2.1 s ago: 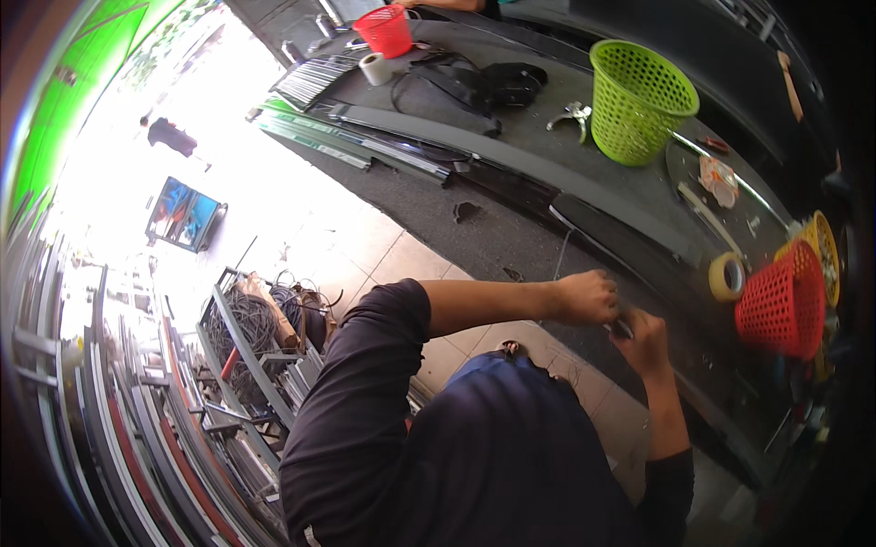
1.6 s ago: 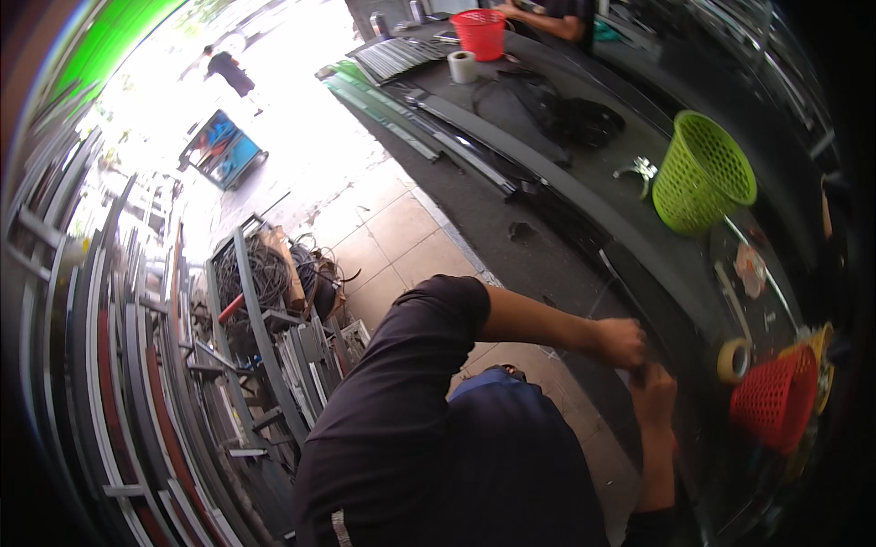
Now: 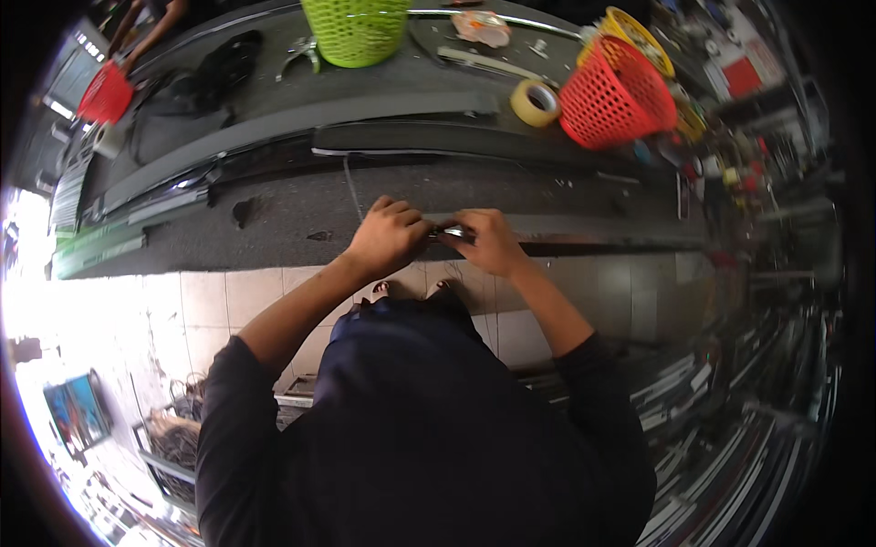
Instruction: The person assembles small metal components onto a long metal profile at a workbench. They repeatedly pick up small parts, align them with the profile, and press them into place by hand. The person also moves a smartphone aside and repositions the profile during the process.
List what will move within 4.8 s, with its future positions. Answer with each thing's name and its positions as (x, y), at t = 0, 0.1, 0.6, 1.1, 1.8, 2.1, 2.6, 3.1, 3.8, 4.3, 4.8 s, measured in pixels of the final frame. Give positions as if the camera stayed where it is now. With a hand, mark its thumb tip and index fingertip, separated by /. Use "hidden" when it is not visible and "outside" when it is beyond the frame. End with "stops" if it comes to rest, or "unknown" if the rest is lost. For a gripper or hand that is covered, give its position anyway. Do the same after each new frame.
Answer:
long grey pleated strip: (582, 227) (582, 230) (577, 235) (558, 232) (571, 235) (571, 229) stops
small metal snips: (453, 232) (452, 235) (449, 252) (440, 284) hidden hidden hidden hidden hidden hidden hidden
left hand: (426, 241)/(426, 231) (425, 244)/(426, 236) (421, 262)/(427, 237) (424, 265)/(423, 223) (413, 245)/(412, 228) (416, 240)/(414, 232) (412, 230)/(413, 229) (416, 235)/(419, 223) (418, 234)/(423, 215) (417, 235)/(420, 220) (417, 223)/(420, 213)
right hand: (444, 241)/(446, 227) (443, 245)/(443, 232) (443, 255)/(445, 247) (425, 282)/(422, 286) (468, 285)/(469, 267) (513, 311)/(516, 303) (434, 225)/(430, 218) (431, 232)/(428, 228) (432, 229)/(429, 223) (431, 228)/(428, 219) (436, 221)/(435, 213)

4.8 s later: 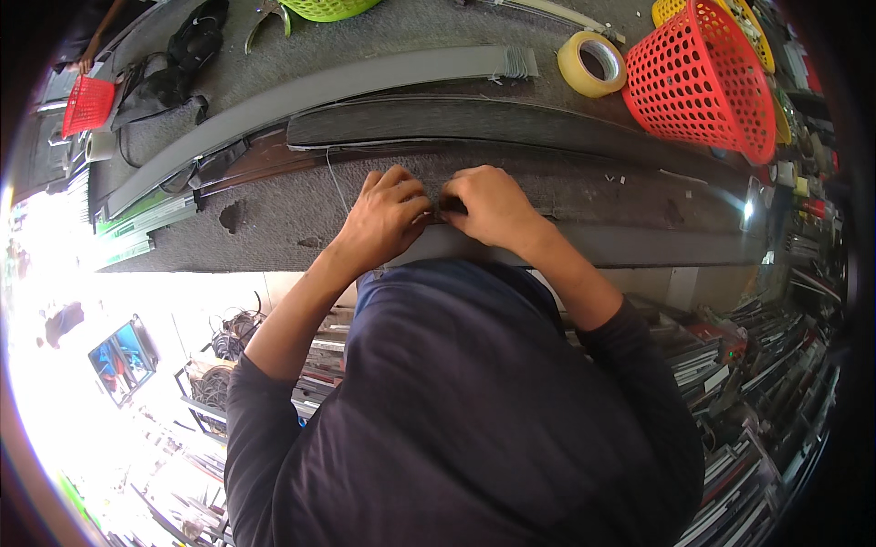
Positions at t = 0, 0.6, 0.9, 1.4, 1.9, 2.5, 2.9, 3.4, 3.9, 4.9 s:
long grey pleated strip: (609, 246) (605, 244) (606, 247) (605, 252) (608, 257) (616, 254) (609, 247) (595, 232) (608, 229) (615, 221)
thin grey cord: (338, 185) (338, 184) (338, 185) (339, 190) (342, 199) (341, 198) (341, 194) (339, 184) (428, 262) (442, 259)
left hand: (423, 217)/(425, 208) (424, 215)/(424, 209) (424, 216)/(424, 210) (425, 222)/(424, 215) (423, 228)/(426, 219) (417, 213)/(423, 198) (422, 203)/(415, 185) (424, 209)/(427, 188) (418, 254)/(431, 212) (429, 251)/(433, 210)
right hand: (446, 215)/(446, 204) (447, 218)/(443, 205) (446, 217)/(444, 208) (449, 221)/(447, 213) (457, 235)/(449, 213) (456, 215)/(461, 203) (452, 206)/(456, 187) (445, 247)/(458, 244) (431, 265)/(437, 261) (450, 254)/(458, 266)

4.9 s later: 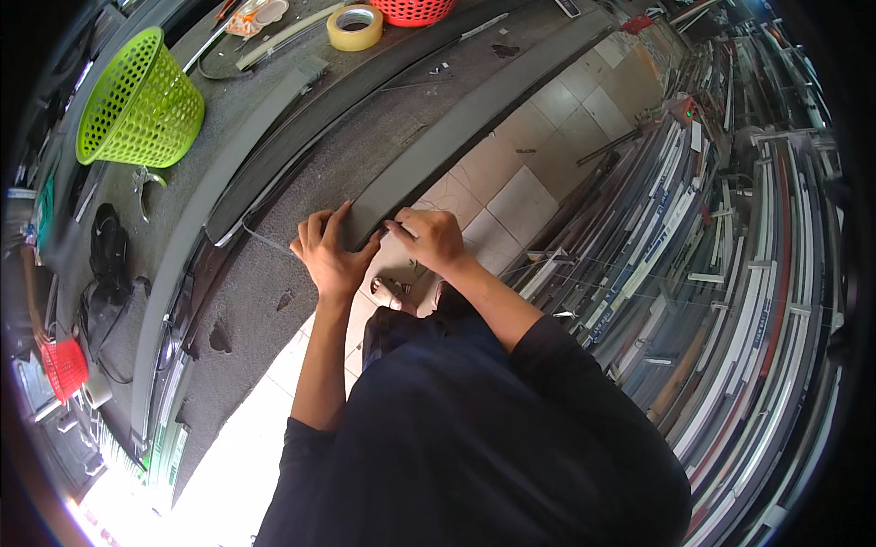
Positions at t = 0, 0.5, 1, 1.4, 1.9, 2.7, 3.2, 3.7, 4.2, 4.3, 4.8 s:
long grey pleated strip: (486, 104) (488, 97) (490, 96) (492, 95) (486, 104) (503, 92) (520, 85) stops
thin grey cord: (385, 230) (376, 228) (375, 235) (377, 232) (384, 231) (556, 253) (516, 272) (483, 239) (464, 244) (453, 232) (431, 279)
left hand: (375, 239)/(348, 206) (366, 241)/(339, 209) (364, 246)/(335, 213) (363, 249)/(337, 216) (370, 244)/(341, 216) (368, 228)/(331, 189) (486, 261)/(475, 268) (471, 262)/(478, 241) (406, 270)/(399, 257) (444, 273)/(443, 253) (338, 309)/(328, 314)
right hand: (389, 224)/(402, 226) (378, 224)/(394, 225) (377, 233)/(387, 225) (378, 235)/(387, 230) (385, 232)/(390, 223) (559, 254)/(561, 259) (545, 287)/(548, 296) (486, 250)/(492, 256) (484, 266)/(490, 263) (451, 257)/(456, 256) (552, 289)/(557, 289)

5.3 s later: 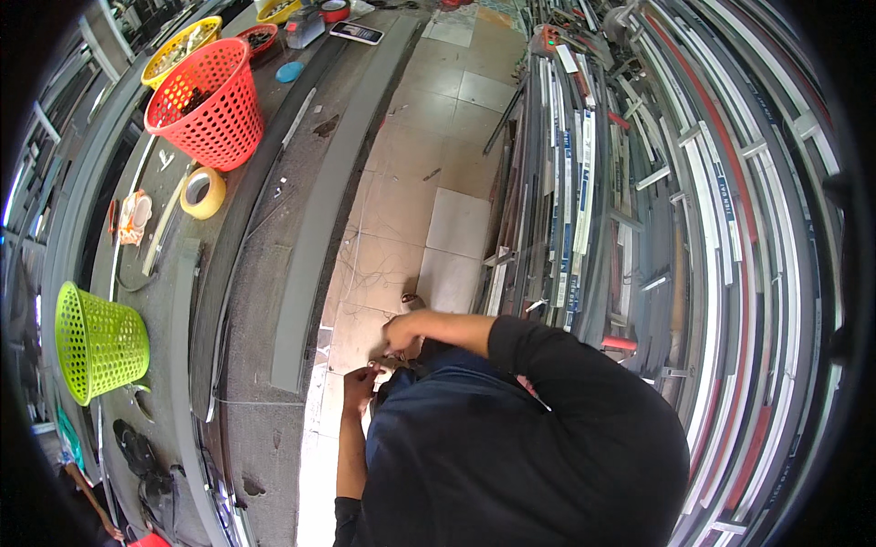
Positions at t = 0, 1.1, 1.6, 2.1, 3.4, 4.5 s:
long grey pleated strip: (342, 164) (342, 164) (342, 164) (342, 164) (349, 129) (352, 134)
thin grey cord: (372, 358) (360, 235) (363, 346) (371, 226) (376, 164) (378, 140)
left hand: (379, 369)/(379, 370) (425, 305)/(411, 288) (445, 322)/(425, 321) (356, 259)/(339, 249) (352, 169)/(327, 148) (360, 166)/(330, 145)
right hand: (391, 357)/(397, 347) (429, 150)/(424, 139) (341, 370)/(335, 369) (389, 181)/(388, 177) (364, 150)/(364, 143) (379, 133)/(384, 130)

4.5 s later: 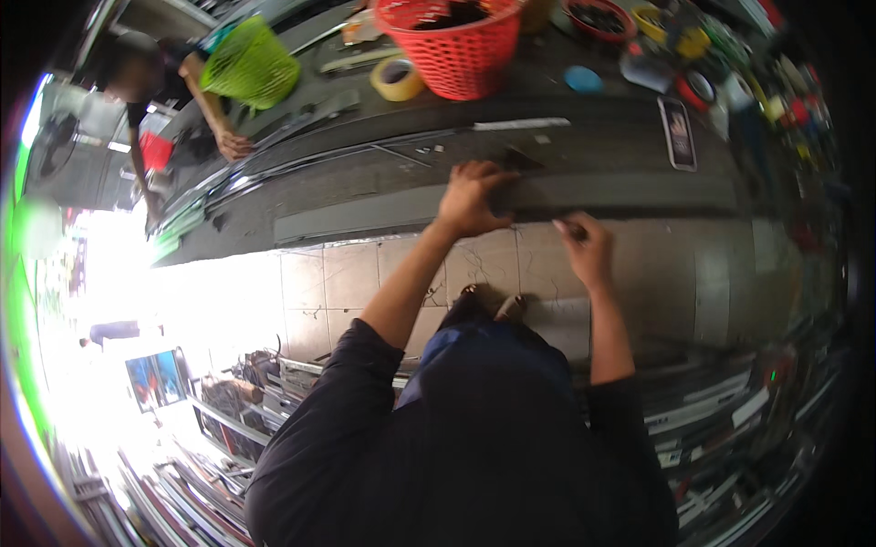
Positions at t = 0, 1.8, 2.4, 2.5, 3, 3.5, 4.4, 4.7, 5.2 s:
long grey pleated strip: (527, 194) (550, 183) (561, 186) (562, 185) (553, 180) (546, 180) (530, 177) (532, 180) (525, 177)
thin grey cord: (547, 226) hidden (693, 218) (696, 219) (697, 220) (695, 222) (696, 218) (696, 216) (715, 223)
left hand: (507, 218)/(514, 175) (696, 208)/(704, 176) (688, 201)/(701, 177) (688, 200)/(700, 177) (687, 200)/(699, 179) (686, 199)/(696, 180) (682, 198)/(690, 174) (685, 199)/(689, 175) (688, 204)/(694, 172)
right hand: (556, 224)/(565, 227) (707, 204)/(706, 200) (700, 203)/(704, 205) (701, 203)/(705, 205) (701, 204)/(707, 206) (700, 204)/(704, 205) (700, 201)/(706, 205) (699, 202)/(704, 207) (722, 219)/(725, 222)

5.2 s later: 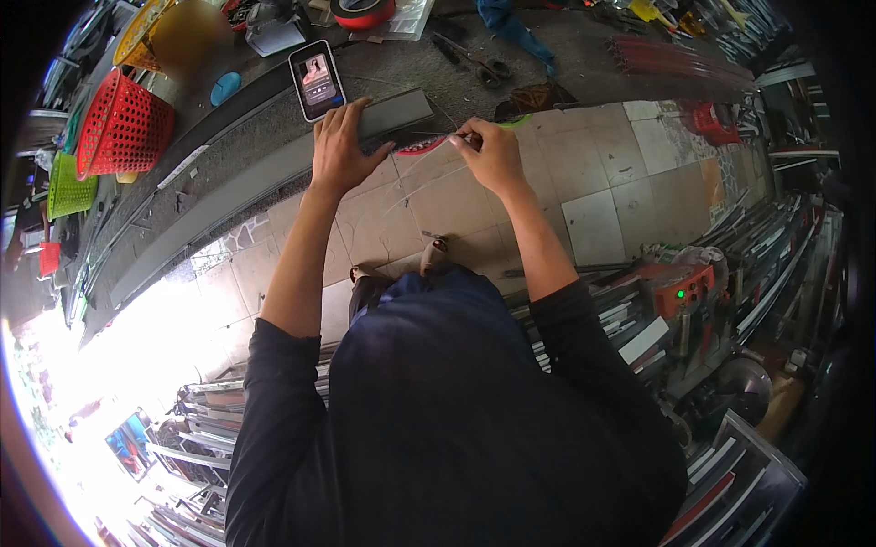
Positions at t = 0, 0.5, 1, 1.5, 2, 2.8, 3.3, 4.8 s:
long grey pleated strip: (235, 189) (214, 206) (202, 224) (212, 220) (235, 206) stops
thin grey cord: (441, 148) (449, 125) (494, 163) (543, 155) (413, 180) (208, 266) (173, 294) (137, 297)
left hand: (382, 143)/(369, 104) (374, 146)/(367, 104) (373, 165)/(370, 117) (386, 151)/(379, 113) (338, 204)/(316, 191) (195, 272)/(201, 277) (148, 300)/(149, 301) (137, 298)/(134, 296)
right hand: (451, 139)/(463, 139) (465, 118)/(463, 124) (507, 123)/(509, 127) (731, 151)/(729, 146) (663, 180)/(671, 156) (228, 250)/(218, 248) (177, 277)/(171, 276) (140, 292)/(142, 287)

